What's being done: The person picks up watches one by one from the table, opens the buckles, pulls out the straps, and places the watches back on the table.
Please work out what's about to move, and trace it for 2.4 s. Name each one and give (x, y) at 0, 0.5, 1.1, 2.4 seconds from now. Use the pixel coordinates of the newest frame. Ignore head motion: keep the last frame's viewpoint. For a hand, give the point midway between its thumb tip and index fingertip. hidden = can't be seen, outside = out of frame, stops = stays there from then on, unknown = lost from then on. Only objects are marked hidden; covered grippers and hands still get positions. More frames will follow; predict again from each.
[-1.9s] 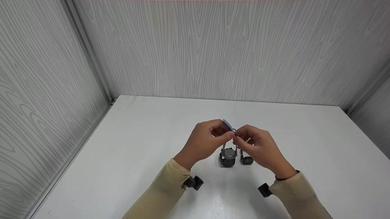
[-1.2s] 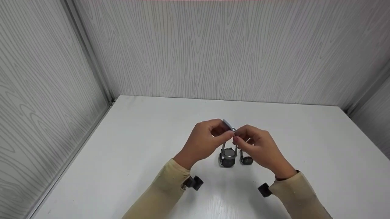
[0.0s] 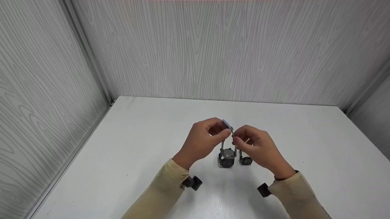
grey wristwatch: (229, 153) (228, 149) (229, 153) (221, 151)
left hand: (227, 129) (229, 129) (229, 132) (215, 131)

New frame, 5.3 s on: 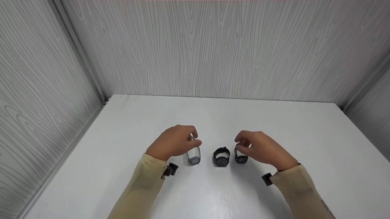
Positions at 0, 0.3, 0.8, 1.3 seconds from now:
right hand: (235, 143) (228, 150) (227, 155) (225, 157)

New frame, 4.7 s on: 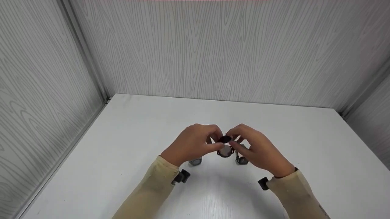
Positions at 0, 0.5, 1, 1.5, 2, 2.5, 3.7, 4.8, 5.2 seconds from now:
large black wristwatch: (225, 148) (225, 150) (225, 149) (225, 149) (225, 149) (226, 149) (226, 155) (226, 155) (225, 159)
left hand: (220, 141) (219, 139) (220, 140) (223, 141) (222, 145) (221, 146) (224, 148) (223, 144) (225, 149)

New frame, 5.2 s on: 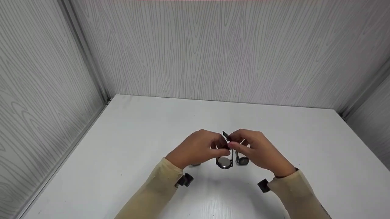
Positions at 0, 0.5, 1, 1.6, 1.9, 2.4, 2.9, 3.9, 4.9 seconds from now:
right hand: (225, 142) (226, 140) (226, 142) (227, 141) (229, 141) (232, 143) stops

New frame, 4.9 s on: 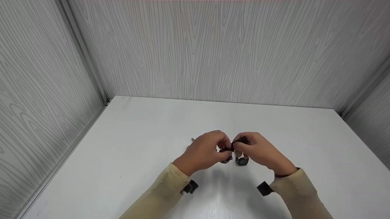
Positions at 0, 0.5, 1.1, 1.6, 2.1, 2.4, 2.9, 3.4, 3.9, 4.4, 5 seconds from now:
large black wristwatch: (227, 153) (226, 153) (226, 159) (223, 160) (222, 153) (222, 153) (223, 152) (223, 151) (218, 162) (227, 158) (226, 155)
left hand: (226, 148) (225, 148) (226, 147) (225, 148) (222, 147) (222, 147) (222, 148) (220, 152) (221, 151) (227, 143) (229, 138)
right hand: (231, 145) (229, 145) (224, 143) (224, 144) (224, 144) (224, 144) (227, 144) (224, 149) (226, 146) (228, 136) (225, 135)

